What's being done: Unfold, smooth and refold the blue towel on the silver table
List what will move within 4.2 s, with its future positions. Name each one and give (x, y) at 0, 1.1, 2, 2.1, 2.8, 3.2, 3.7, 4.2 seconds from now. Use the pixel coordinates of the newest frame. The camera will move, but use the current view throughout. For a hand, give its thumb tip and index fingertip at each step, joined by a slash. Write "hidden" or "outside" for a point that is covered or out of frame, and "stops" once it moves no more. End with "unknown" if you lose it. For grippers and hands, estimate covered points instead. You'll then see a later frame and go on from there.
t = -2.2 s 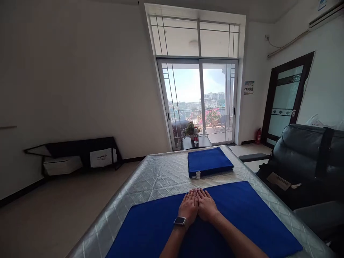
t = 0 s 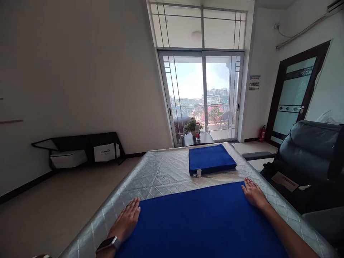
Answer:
blue towel: (201, 221) (202, 227) (203, 228) (203, 229) (202, 225) (203, 219) stops
left hand: (137, 210)/(139, 200) (198, 213)/(197, 200) (128, 230)/(132, 215) (122, 232)/(127, 217) (162, 215)/(165, 203) (191, 202)/(193, 192) (160, 208)/(167, 198) (134, 210)/(139, 201)
right hand: (243, 189)/(244, 180) (200, 210)/(200, 197) (245, 202)/(241, 195) (250, 202)/(245, 196) (225, 200)/(224, 189) (194, 201)/(195, 190) (216, 196)/(215, 186) (240, 191)/(240, 185)

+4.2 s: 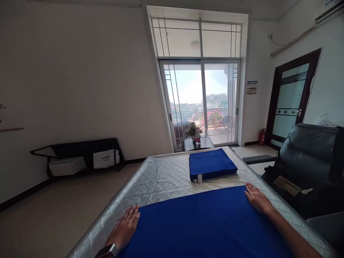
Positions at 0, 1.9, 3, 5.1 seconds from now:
blue towel: (203, 225) (200, 234) (200, 234) (200, 231)
left hand: (133, 218)/(138, 208) outside/(168, 236) outside/(151, 242) (126, 220)/(129, 211)
right hand: (241, 196)/(241, 190) (239, 235)/(235, 215) (241, 213)/(236, 199) (248, 194)/(249, 186)

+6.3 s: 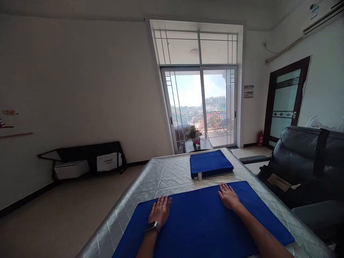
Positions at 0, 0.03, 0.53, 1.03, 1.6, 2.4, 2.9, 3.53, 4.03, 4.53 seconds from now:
blue towel: (202, 219) (203, 219) (201, 218) (204, 219) (199, 224) (197, 222) (197, 224) (197, 224) stops
left hand: (166, 205)/(169, 197) (164, 205)/(166, 198) (147, 205)/(144, 201) unknown
right hand: (219, 192)/(220, 185) (222, 192)/(223, 184) (242, 187)/(244, 181) (242, 185)/(242, 178) (201, 220)/(200, 207) (246, 211)/(247, 203) (243, 212)/(240, 201) (215, 239)/(215, 220) (268, 229)/(263, 213) (241, 215)/(239, 202)

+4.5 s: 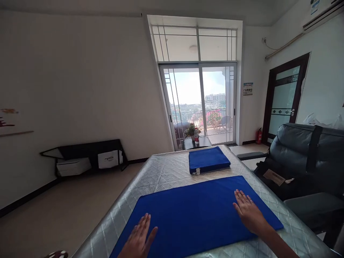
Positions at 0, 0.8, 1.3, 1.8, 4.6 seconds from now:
blue towel: (197, 213) (196, 211) (195, 212) (196, 211) (202, 205)
right hand: (235, 205)/(233, 194) (201, 202)/(203, 192) (241, 191)/(243, 184) (243, 190)/(246, 183) (205, 189)/(204, 182)

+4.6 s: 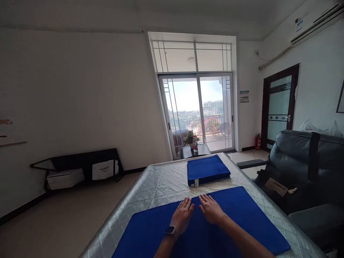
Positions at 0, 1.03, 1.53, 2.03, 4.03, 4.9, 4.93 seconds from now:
blue towel: (200, 224) (198, 227) (197, 230) (197, 231) (197, 232) (195, 235) (196, 235)
right hand: (204, 205)/(202, 195) (229, 197)/(230, 189) (236, 195)/(238, 188) (237, 194)/(239, 187) (241, 198)/(242, 191) (197, 233)/(197, 217) (198, 232)/(198, 216)

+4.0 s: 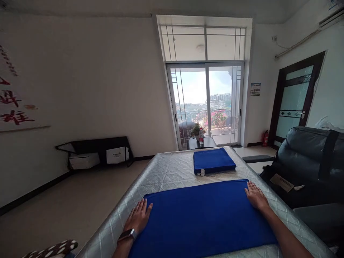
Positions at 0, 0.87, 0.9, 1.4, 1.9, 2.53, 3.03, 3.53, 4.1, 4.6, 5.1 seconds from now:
right hand: (247, 190)/(248, 183) (204, 215)/(204, 202) (205, 215)/(205, 202) unknown

